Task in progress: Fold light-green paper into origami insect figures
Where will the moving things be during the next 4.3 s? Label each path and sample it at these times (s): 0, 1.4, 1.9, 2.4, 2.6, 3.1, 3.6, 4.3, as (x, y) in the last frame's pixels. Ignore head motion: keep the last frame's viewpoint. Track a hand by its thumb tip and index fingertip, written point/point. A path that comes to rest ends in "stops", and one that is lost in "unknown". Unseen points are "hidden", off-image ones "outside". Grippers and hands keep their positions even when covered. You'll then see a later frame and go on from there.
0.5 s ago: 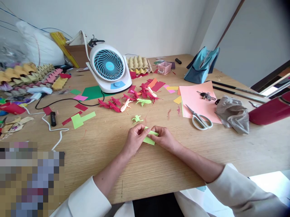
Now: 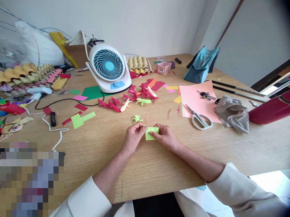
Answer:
light-green folded origami paper: (151, 133) (150, 127) (151, 129) (151, 139) stops
left hand: (148, 126)/(146, 131) (147, 129)/(146, 127) (144, 130)/(148, 131) (148, 142)/(149, 139) (149, 144)/(150, 141) (150, 144)/(149, 145) (149, 141)/(149, 144) (148, 142)/(150, 143)
right hand: (148, 133)/(153, 135) (155, 129)/(155, 130) (157, 131)/(153, 131) (154, 141)/(153, 139) (154, 143)/(154, 141) (156, 142)/(156, 143) (158, 140)/(156, 143) (159, 140)/(156, 140)

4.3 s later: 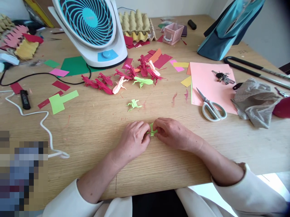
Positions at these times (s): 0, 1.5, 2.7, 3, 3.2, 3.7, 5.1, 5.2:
light-green folded origami paper: (152, 130) (150, 130) (147, 124) (147, 120) (147, 124) stops
left hand: (147, 133)/(148, 135) (149, 151)/(152, 136) (143, 125)/(144, 116) (146, 118)/(144, 120) (146, 120)/(143, 125) (148, 122)/(143, 129) (149, 132)/(150, 124) (150, 133)/(151, 124)
right hand: (160, 133)/(156, 133) (161, 142)/(157, 140) (149, 123)/(154, 123) (146, 125)/(153, 122) (145, 124)/(151, 124) (145, 123)/(153, 125) (152, 131)/(155, 129) (152, 129)/(155, 128)

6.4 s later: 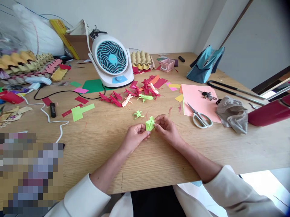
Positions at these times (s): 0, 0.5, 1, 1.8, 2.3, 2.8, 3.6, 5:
light-green folded origami paper: (150, 124) (150, 124) (148, 125) (149, 129) (148, 130) (148, 130) (147, 128) (146, 128)
left hand: (152, 132)/(149, 131) (153, 132)/(149, 132) (152, 131)/(149, 134) (151, 130)/(147, 131) (152, 129)/(148, 131) (150, 127)/(146, 131) (149, 126)/(145, 130) (149, 126)/(144, 130)
right hand: (154, 124)/(156, 122) (152, 126)/(156, 130) (151, 127)/(155, 132) (149, 130)/(154, 133) (148, 131)/(152, 134) (147, 133)/(157, 138) (147, 134)/(150, 142) (146, 138)/(150, 142)

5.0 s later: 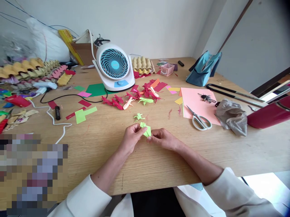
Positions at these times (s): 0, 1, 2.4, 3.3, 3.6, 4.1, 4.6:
right hand: (146, 139)/(151, 144) (153, 127)/(152, 126) (150, 131)/(151, 130) (150, 131)/(153, 131) (151, 130)/(154, 133) (149, 133)/(151, 132) (148, 133)/(151, 133)

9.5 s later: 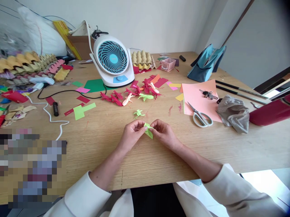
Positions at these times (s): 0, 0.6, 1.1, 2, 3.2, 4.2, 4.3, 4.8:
light-green folded origami paper: (148, 130) (148, 132) (149, 135) (147, 140) (147, 139) stops
left hand: (148, 127)/(147, 127) (149, 127)/(147, 130) (152, 129)/(152, 131) (151, 134)/(150, 136) (152, 134)/(146, 139) (153, 134)/(149, 138) (153, 133)/(150, 138) (152, 133)/(152, 135)
right hand: (148, 128)/(152, 129) (151, 124)/(152, 127) (151, 127)/(152, 129) (154, 133)/(150, 134) (152, 132)/(152, 131) (152, 127)/(153, 132) stops

